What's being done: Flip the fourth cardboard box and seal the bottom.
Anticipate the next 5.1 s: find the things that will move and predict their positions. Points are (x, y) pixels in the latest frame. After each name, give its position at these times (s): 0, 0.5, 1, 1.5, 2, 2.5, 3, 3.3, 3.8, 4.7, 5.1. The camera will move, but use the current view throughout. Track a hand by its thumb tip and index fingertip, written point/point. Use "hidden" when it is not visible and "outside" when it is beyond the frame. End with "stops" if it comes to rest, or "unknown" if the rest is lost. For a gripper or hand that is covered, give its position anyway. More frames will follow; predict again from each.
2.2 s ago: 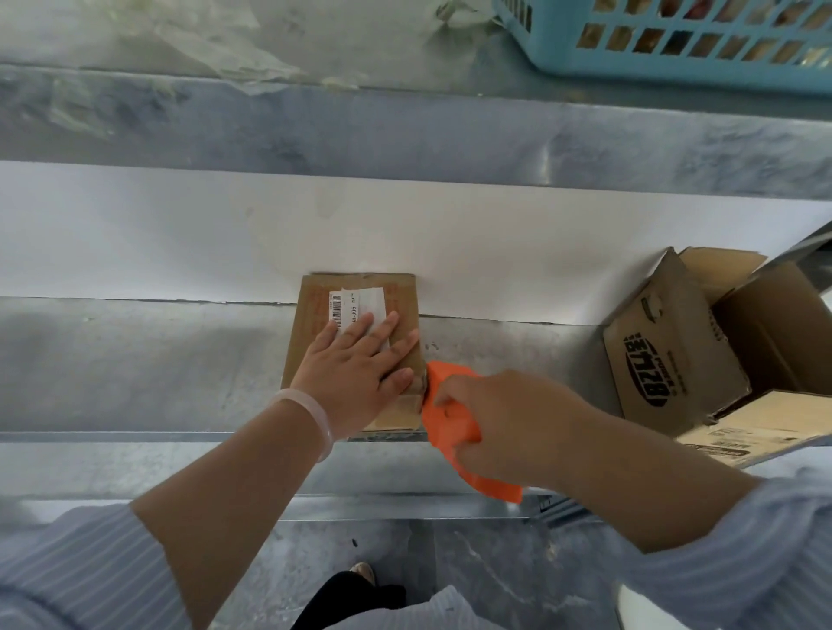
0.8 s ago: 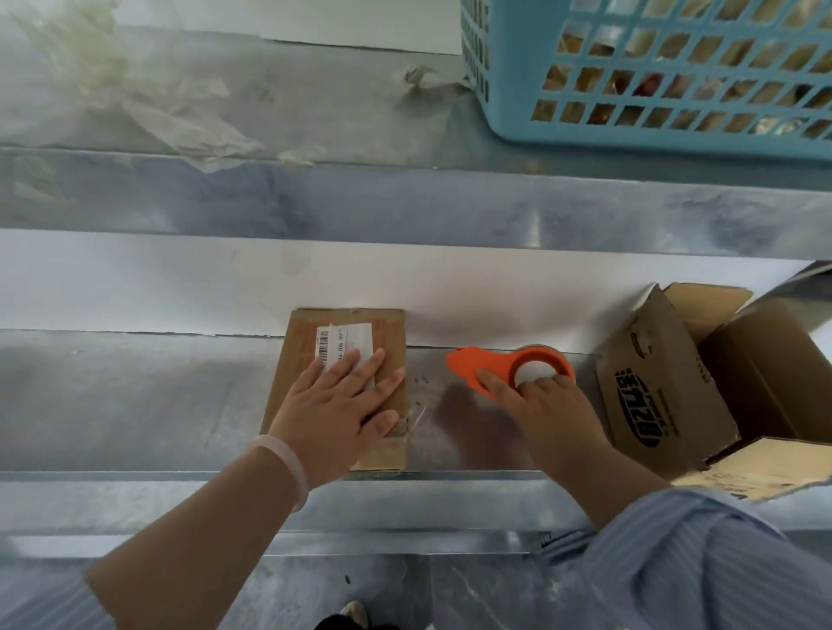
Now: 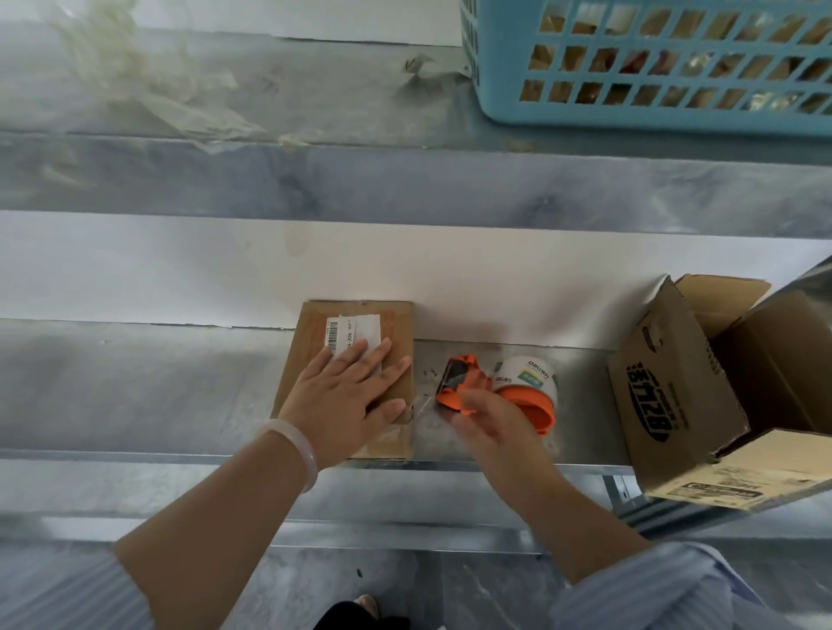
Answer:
left hand: (399, 400)/(411, 351) (400, 398)/(410, 349) (370, 345)/(380, 333) (347, 422)/(357, 385) (327, 417)/(278, 354) (270, 397)/(282, 371) (295, 418)/(285, 370) (332, 422)/(336, 398) (294, 425)/(306, 395) (324, 419)/(333, 406) (327, 439)/(334, 420)
right hand: (450, 415)/(448, 403) (414, 399)/(413, 411) (433, 397)/(426, 384) (379, 422)/(378, 380) (391, 408)/(402, 355) (395, 404)/(416, 365) (370, 412)/(379, 357) (357, 418)/(351, 391) (387, 422)/(376, 386) (381, 421)/(365, 403) (411, 422)/(401, 381)

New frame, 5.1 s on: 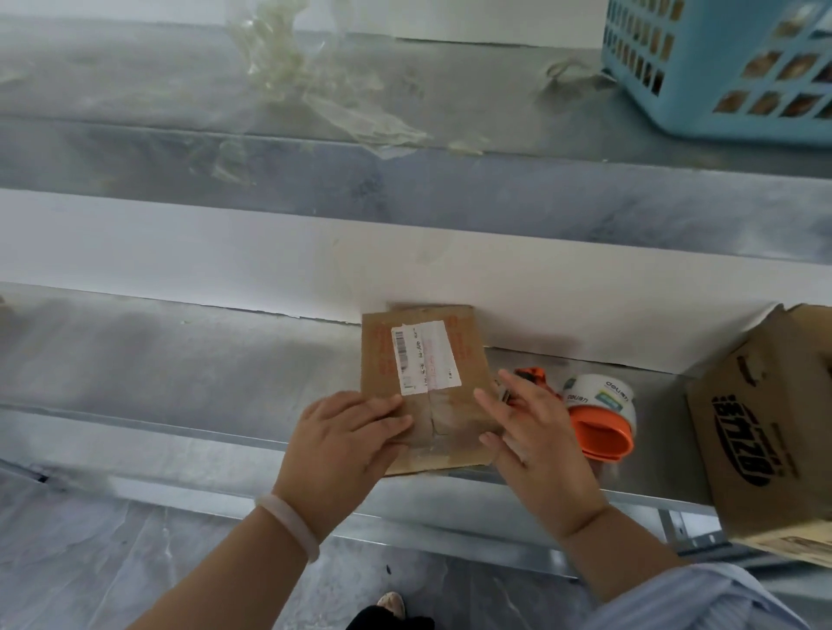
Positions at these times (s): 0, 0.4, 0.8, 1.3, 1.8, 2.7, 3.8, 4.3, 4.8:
small cardboard box with white label: (428, 387) (424, 422) (411, 419) (411, 421) (408, 420) (402, 407) (435, 390) stops
orange tape dispenser with tape roll: (585, 414) (585, 414) (585, 414) (585, 414) (585, 414) (585, 414) (570, 419) (600, 420) (609, 417)
left hand: (402, 442)/(407, 422) (438, 439)/(443, 426) (359, 392)/(342, 353) (350, 406)/(329, 361) (346, 420)/(343, 389) (361, 445)/(349, 404) (366, 420)/(355, 376) (545, 461)/(542, 419) (624, 444)/(636, 441)
right hand: (483, 433)/(477, 390) (475, 424)/(516, 390) (463, 409)/(486, 370) (439, 456)/(408, 418) (444, 464)/(418, 433) (430, 465)/(420, 411) (595, 448)/(606, 384) (593, 475)/(639, 426) (597, 501)/(621, 435)

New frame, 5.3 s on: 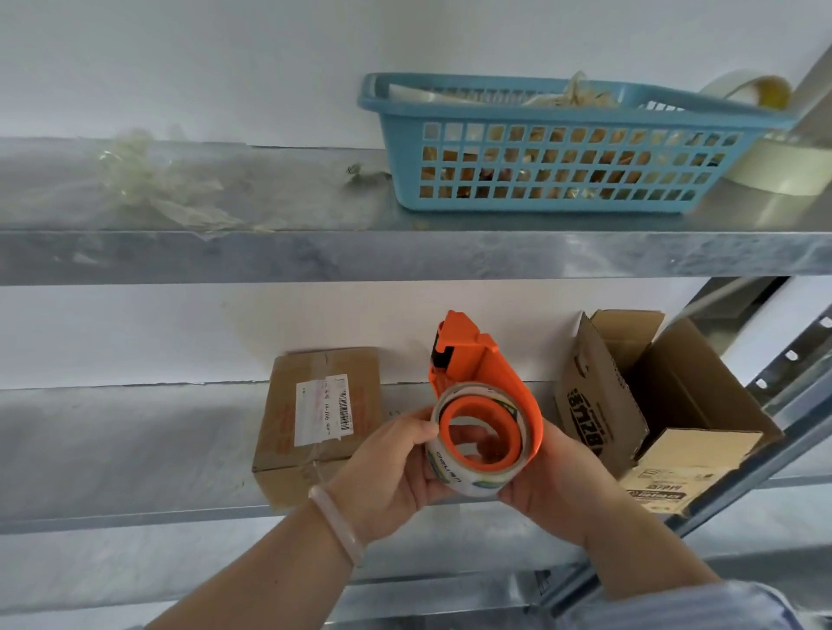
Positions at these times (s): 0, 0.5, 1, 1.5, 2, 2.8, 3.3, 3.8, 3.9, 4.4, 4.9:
orange tape dispenser with tape roll: (482, 413) (475, 399) (436, 449) (414, 473) (416, 493) (437, 464) (439, 462) (432, 460) (432, 466) (467, 472) (462, 457)
left hand: (441, 424)/(478, 418) (425, 404)/(452, 407) (378, 366)/(405, 381) (362, 390)/(368, 409) (277, 402)/(287, 407) (235, 452)/(241, 451) (233, 442)/(243, 446) (228, 434)/(236, 438) (219, 424)/(226, 428) (204, 418)/(211, 423) (232, 452)/(238, 454)
right hand: (502, 407)/(461, 415) (510, 390)/(492, 359) (473, 464)/(461, 385) (447, 480)/(427, 468) (447, 508)/(429, 485) (461, 482)/(442, 457) (458, 485)/(438, 456) (459, 483)/(435, 455) (453, 497)/(436, 463) (487, 498)/(468, 469) (473, 478)/(453, 452)

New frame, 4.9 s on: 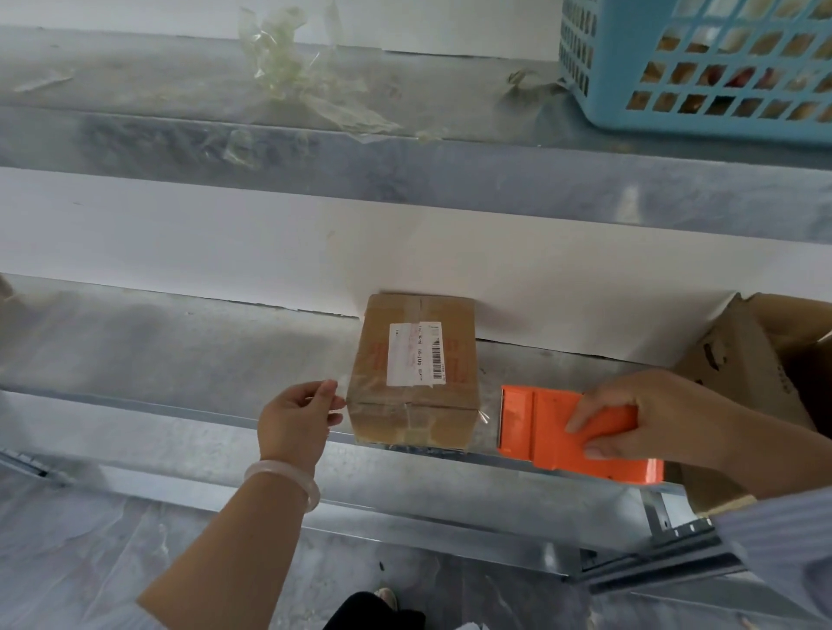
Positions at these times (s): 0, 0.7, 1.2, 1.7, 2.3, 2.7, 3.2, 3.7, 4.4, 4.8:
orange tape dispenser with tape roll: (580, 434) (566, 432) (561, 430) (559, 428) (556, 429) (572, 435) (591, 437) (524, 436) (520, 434) (566, 374)
left hand: (329, 380)/(333, 382) (325, 386)/(335, 391) (357, 378)/(349, 398) (370, 381)/(333, 397) (339, 350)/(327, 335) (469, 405)/(477, 365) (466, 407)/(477, 367) (470, 401)/(466, 366) (466, 406)/(466, 368) (464, 406)/(464, 367)
right hand: (584, 458)/(565, 426) (567, 454)/(549, 421) (558, 451)/(543, 420) (554, 449)/(539, 421) (552, 448)/(538, 421) (576, 455)/(561, 430) (583, 457)/(571, 430) (504, 422)/(506, 417) (512, 423)/(508, 409) (572, 441)/(538, 382)

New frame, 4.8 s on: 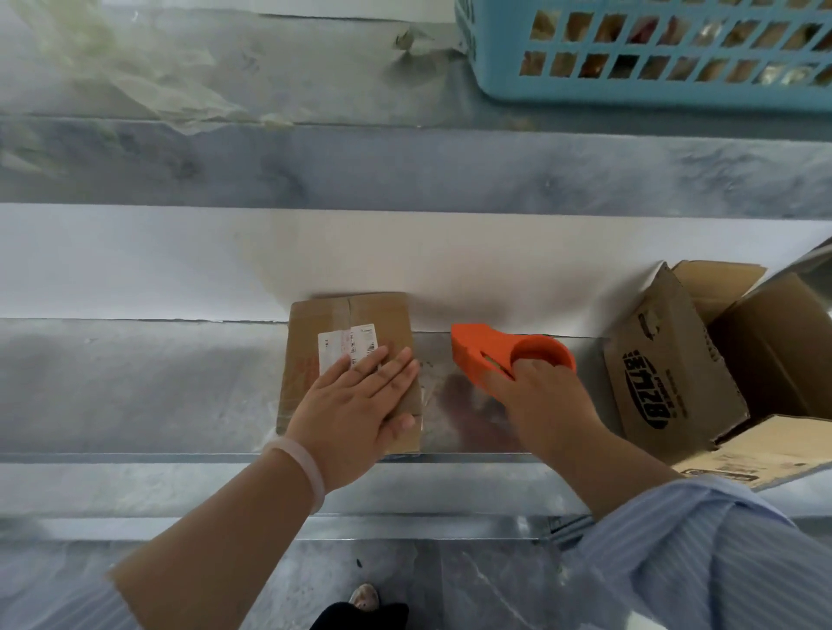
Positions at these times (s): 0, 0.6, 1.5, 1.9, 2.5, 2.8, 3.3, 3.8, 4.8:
small cardboard box with white label: (350, 370) (350, 370) (350, 370) (350, 370) (350, 370) (347, 372) (348, 371) (328, 387) (289, 388)
orange tape dispenser with tape roll: (511, 360) (494, 392) (502, 401) stops
left hand: (406, 411)/(405, 367) (408, 407)/(407, 369) (366, 369)/(387, 337) (357, 424)/(359, 402) (304, 418)/(305, 365) (279, 404)/(269, 371) (317, 393)/(312, 373) (287, 430)/(277, 402) (250, 387)/(263, 354)
right hand: (521, 428)/(484, 372) (517, 493)/(471, 429) (382, 388)/(405, 353) (370, 412)/(369, 371) (404, 411)/(382, 367) (396, 398)/(410, 350) (360, 391)/(397, 352) (396, 370)/(410, 345) (290, 376)/(310, 326)

